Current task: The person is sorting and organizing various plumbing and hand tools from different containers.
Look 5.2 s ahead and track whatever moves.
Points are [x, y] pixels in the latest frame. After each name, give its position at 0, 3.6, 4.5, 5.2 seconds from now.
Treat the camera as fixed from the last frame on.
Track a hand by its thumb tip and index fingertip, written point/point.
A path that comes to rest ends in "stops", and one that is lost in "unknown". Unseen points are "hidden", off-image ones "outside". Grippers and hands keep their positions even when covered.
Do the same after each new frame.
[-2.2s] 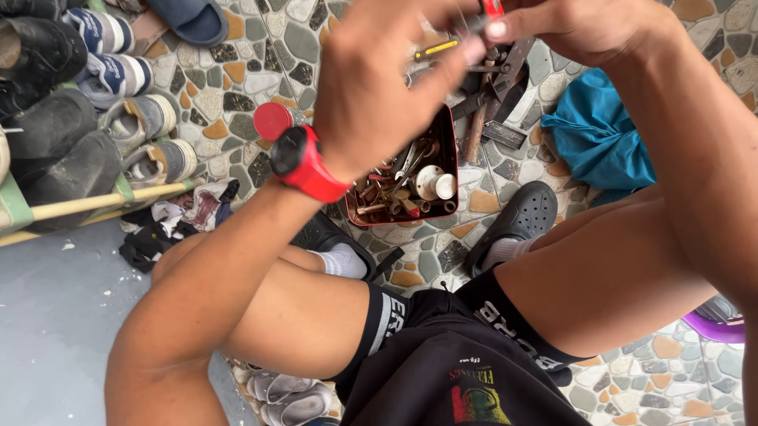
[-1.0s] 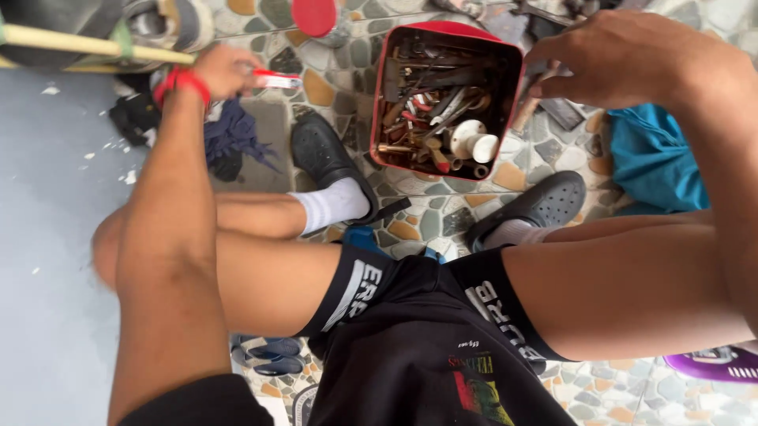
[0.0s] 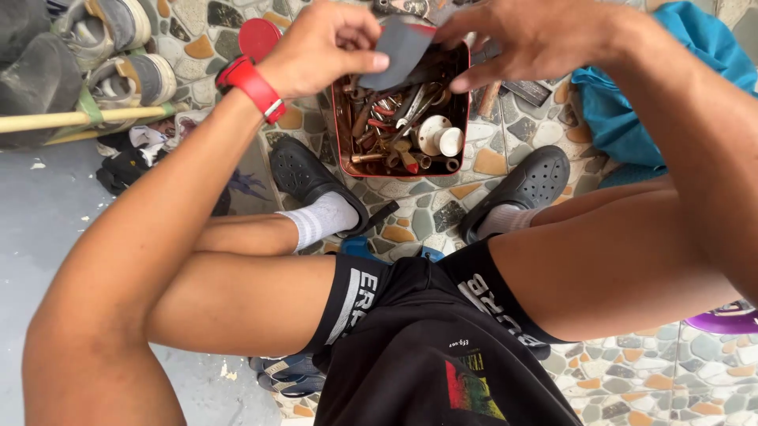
flat gray scraper blade: [398, 53] [496, 3] stops
left hand: [385, 73]/[384, 56] outside [388, 25]/[377, 32] [375, 67]/[374, 54]

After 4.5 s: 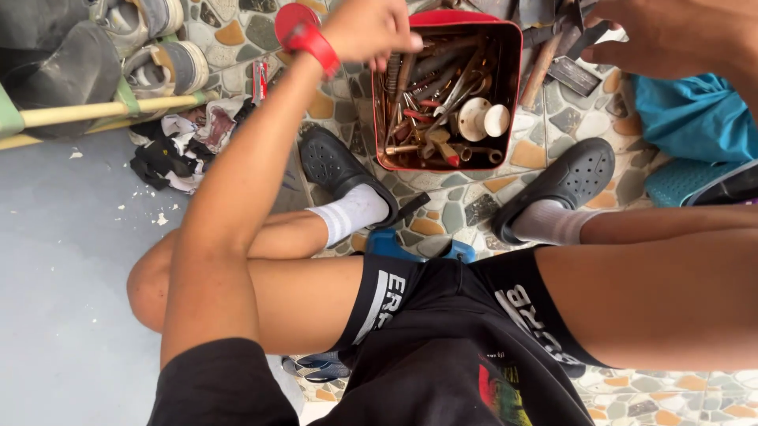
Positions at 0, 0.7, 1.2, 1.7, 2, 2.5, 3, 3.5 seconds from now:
white plastic plumbing fitting: [483, 120] [483, 120] [483, 120] [483, 120] [524, 111] [509, 73] [586, 89] [557, 103]
left hand: [418, 36]/[405, 41] [400, 71]/[399, 57] outside unknown
right hand: [585, 55]/[588, 26] [567, 58]/[569, 31] [592, 61]/[597, 30] [618, 117]/[622, 91] [577, 127]/[574, 100] [533, 77]/[537, 68] [590, 94]/[607, 64] [532, 97]/[527, 75]

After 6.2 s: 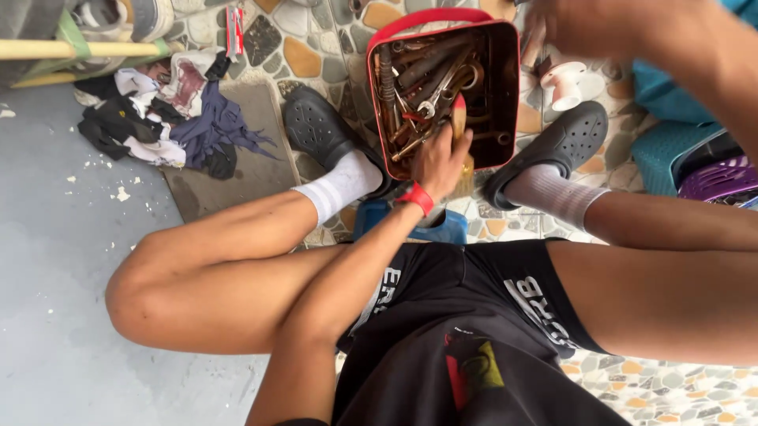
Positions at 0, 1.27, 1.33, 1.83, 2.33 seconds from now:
red metal tool tin: [444, 95] [452, 110] [459, 108] [519, 112] [519, 112]
wooden paintbrush with red tip: [461, 136] [502, 128] [508, 127] [554, 102] [621, 95]
long rusty wrenches: hidden [368, 19] [359, 23] [350, 45] [364, 76]
left hand: [471, 132]/[456, 143] [345, 58]/[336, 47] [344, 61]/[334, 49] [348, 69]/[328, 51] [506, 110]/[512, 105]
right hand: [552, 67]/[531, 48] [534, 132]/[530, 131] [537, 132]/[527, 131] [578, 119]/[592, 121] [573, 92]/[572, 87]

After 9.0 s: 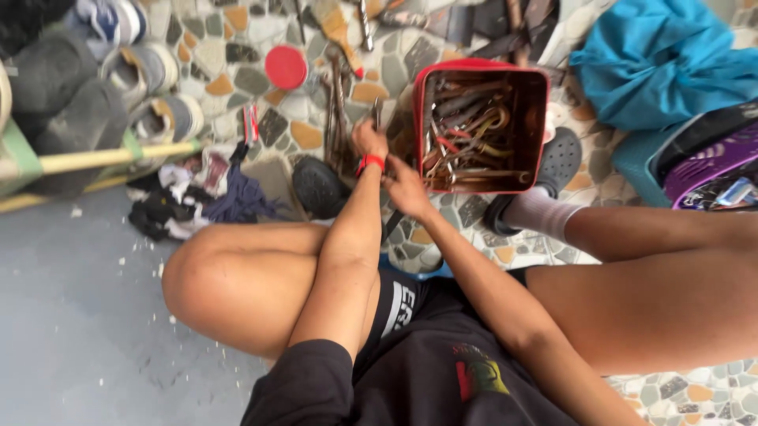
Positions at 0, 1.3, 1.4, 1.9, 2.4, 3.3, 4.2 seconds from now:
dark flat metal file: hidden hidden hidden [466, 109] [478, 104] [502, 93] hidden
left hand: [382, 126]/[373, 121] [451, 84]/[440, 77] [451, 83]/[440, 75] [443, 83]/[439, 78] [442, 80]/[437, 76] [474, 92]/[470, 91] [430, 110]/[431, 71]
right hand: [382, 179]/[389, 150] [467, 180]/[463, 168] [468, 173]/[467, 165] [506, 125]/[500, 123] [455, 147]/[450, 121] [527, 104]/[531, 91] [452, 166]/[444, 142]

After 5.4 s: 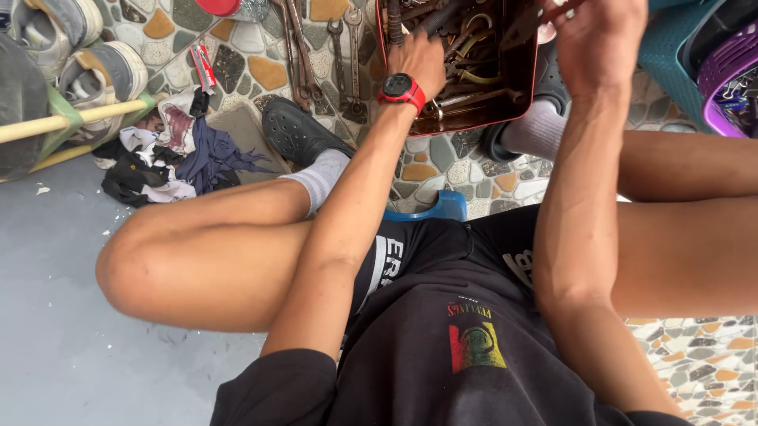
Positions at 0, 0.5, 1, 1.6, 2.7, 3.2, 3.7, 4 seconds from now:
red-handled pliers: hidden hidden [578, 45] [593, 18] outside [388, 1] [320, 56] [296, 75]
yellow-handled pliers: [474, 65] [474, 65] [495, 58] [515, 11] [313, 40] [332, 12] hidden hidden
left hand: [431, 61]/[433, 47] [478, 105]/[484, 82] [439, 75]/[465, 76] [495, 45]/[490, 32] [376, 48]/outside [387, 38]/outside unknown

